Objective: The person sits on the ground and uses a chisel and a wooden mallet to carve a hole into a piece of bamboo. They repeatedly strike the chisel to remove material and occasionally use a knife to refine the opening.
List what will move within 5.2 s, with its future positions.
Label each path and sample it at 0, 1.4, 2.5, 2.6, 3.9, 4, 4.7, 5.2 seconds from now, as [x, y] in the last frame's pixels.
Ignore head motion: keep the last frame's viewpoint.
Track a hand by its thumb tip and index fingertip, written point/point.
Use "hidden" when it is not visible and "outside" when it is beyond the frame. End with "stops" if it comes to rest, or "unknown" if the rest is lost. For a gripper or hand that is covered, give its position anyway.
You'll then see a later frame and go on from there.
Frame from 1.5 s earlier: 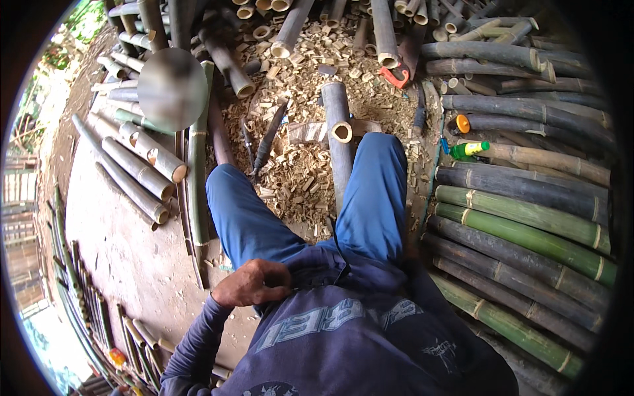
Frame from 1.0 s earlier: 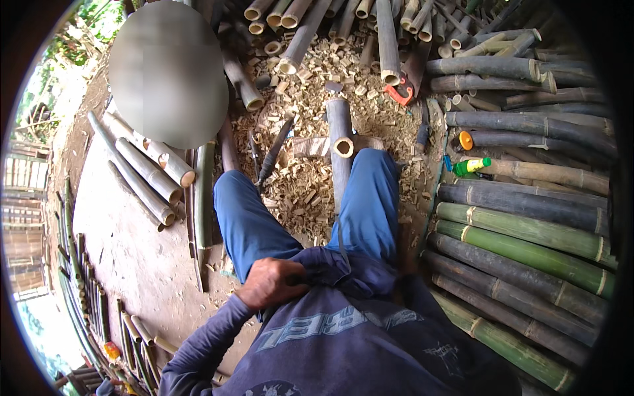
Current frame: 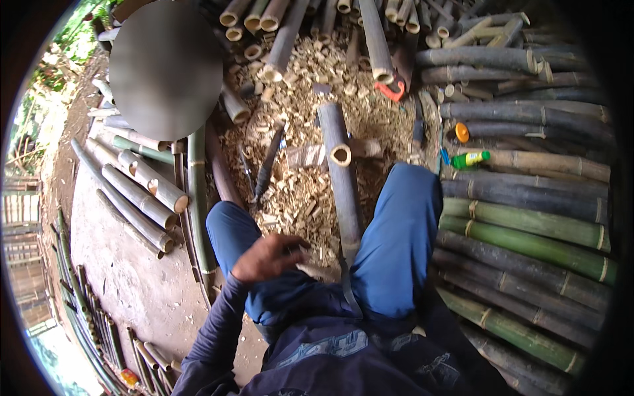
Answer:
curved carving knife with black wrapped handle: hidden [364, 172] [354, 167] [355, 166] [305, 150] [304, 154] [299, 156] [291, 167]
left hand: [308, 254]/[307, 248] [303, 171]/[299, 170] [317, 163]/[319, 152] [327, 168]/[330, 154] [335, 148]/[312, 119] [339, 156]/[322, 123] [335, 167]/[333, 139] [292, 205]/[286, 188]

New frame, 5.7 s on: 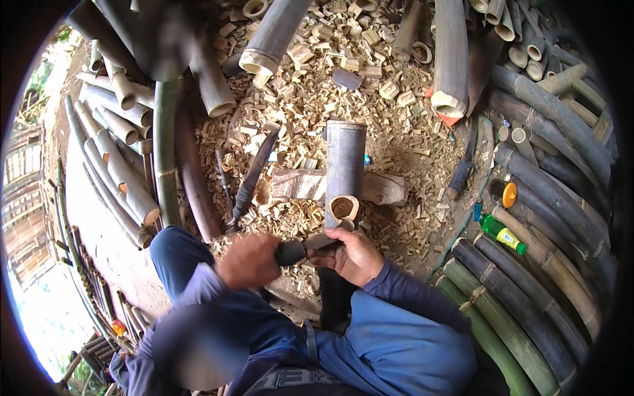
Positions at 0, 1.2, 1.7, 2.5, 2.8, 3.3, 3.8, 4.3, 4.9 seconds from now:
curved carving knife with black wrapped handle: [305, 247] [308, 243] [339, 267] [303, 253] [347, 223] [323, 225] [306, 265] [319, 262] [304, 253]
left hand: [277, 266]/[274, 257] [268, 256]/[266, 249] [344, 301]/[330, 280] [292, 278]/[278, 263] [307, 224]/[305, 222] [293, 241]/[285, 236] [269, 278]/[268, 272] [315, 292]/[303, 282] [270, 271]/[265, 268]
right hand: [330, 229]/[315, 235] [329, 234]/[311, 236] [343, 238]/[338, 249] [318, 223]/[306, 230] [349, 209]/[339, 209] [341, 211]/[330, 210] [326, 245]/[308, 249] [326, 234]/[322, 246] [325, 239]/[308, 245]

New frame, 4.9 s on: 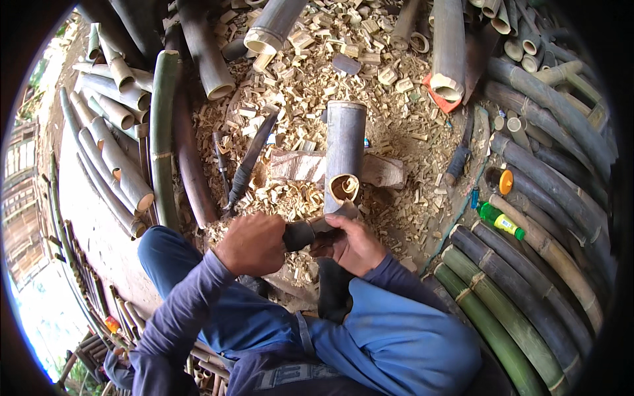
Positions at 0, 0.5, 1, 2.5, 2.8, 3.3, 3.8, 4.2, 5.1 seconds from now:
curved carving knife with black wrapped handle: [311, 230] [322, 242] [331, 199] hidden [358, 194] [354, 200] [350, 207] [340, 210] [312, 233]
left hand: [276, 249]/[269, 246] [324, 276]/[315, 259] [291, 201]/[288, 207] [388, 179]/[366, 126] [389, 231]/[417, 206] [360, 174]/[326, 120] [383, 235]/[401, 171] [390, 225]/[383, 168] [350, 262]/[375, 224]
right hand: [332, 216]/[315, 222] [326, 220]/[321, 228] [339, 192]/[326, 196] [351, 160]/[355, 150] [386, 177]/[380, 174] [344, 162]/[349, 153] [364, 225]/[365, 215] [372, 219]/[367, 198] [324, 219]/[325, 219]

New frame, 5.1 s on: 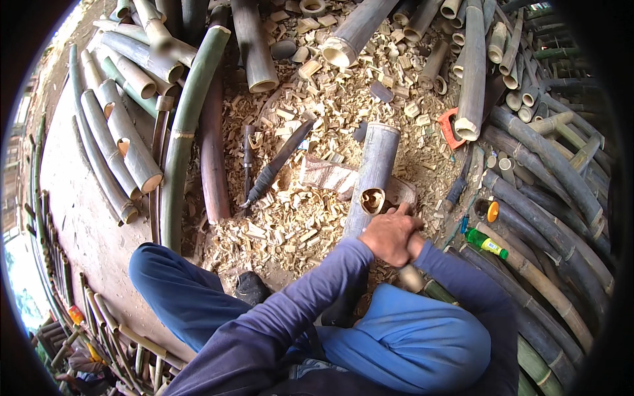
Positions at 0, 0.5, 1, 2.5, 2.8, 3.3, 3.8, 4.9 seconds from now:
curved carving knife with black wrapped handle: [369, 231] [355, 241] [348, 223] [377, 206] [392, 209] [402, 205] hidden [412, 213]
left hand: [402, 257]/[422, 226] [329, 253]/[330, 236] [337, 243]/[327, 229] [356, 211]/[351, 208] [385, 225]/[376, 218] [427, 241]/[446, 224] [441, 197]/[435, 150] [364, 195]/[346, 145]
right hand: [379, 219]/[374, 220] [375, 222]/[361, 226] [378, 203]/[366, 211] [397, 199]/[386, 198] [393, 211]/[385, 210] [406, 226]/[406, 211] [433, 157]/[423, 158] [417, 215]/[428, 210]

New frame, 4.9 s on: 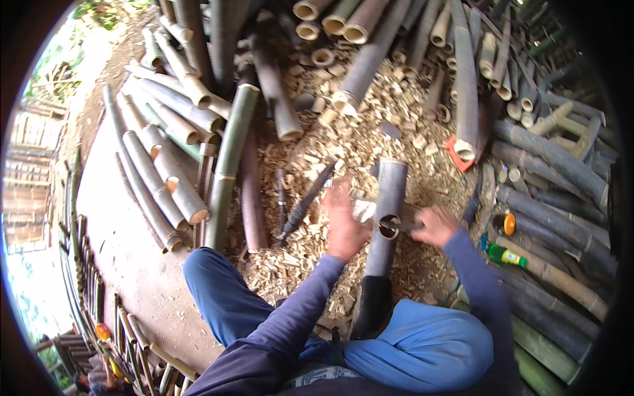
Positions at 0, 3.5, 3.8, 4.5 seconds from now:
curved carving knife with black wrapped handle: [406, 226] hidden [422, 273] [422, 273]
purplish-brown bamboo pole: [250, 193] [457, 286] [536, 299] [481, 207]
left hand: [364, 216]/[344, 178] [429, 281]/[443, 237] [456, 290]/[475, 237] [506, 304]/[514, 264]

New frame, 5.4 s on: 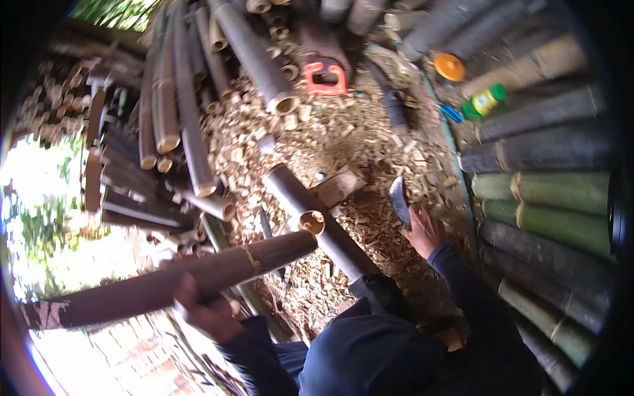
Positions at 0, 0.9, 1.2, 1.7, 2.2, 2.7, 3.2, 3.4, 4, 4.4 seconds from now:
curved carving knife with black wrapped handle: [404, 210] [353, 263] [322, 279] [325, 276] [344, 272] [293, 247] [285, 261] [316, 271] [322, 269] [295, 237]
left hand: [176, 279]/[179, 258] [291, 305]/[278, 283] [268, 314]/[262, 307] [279, 307]/[271, 301] [310, 308]/[301, 297] [235, 276]/[231, 277] [235, 292]/[234, 289] [276, 306]/[274, 303] [297, 306]/[293, 299] [239, 260]/[239, 264]
right hand: [407, 231]/[414, 211] [303, 280]/[305, 270] [280, 265]/[278, 277] [280, 257]/[280, 269] [290, 269]/[299, 270] [260, 246]/[256, 251] [257, 265]/[254, 272] [273, 269]/[277, 278] [279, 274]/[285, 276] [265, 246]/[260, 253]

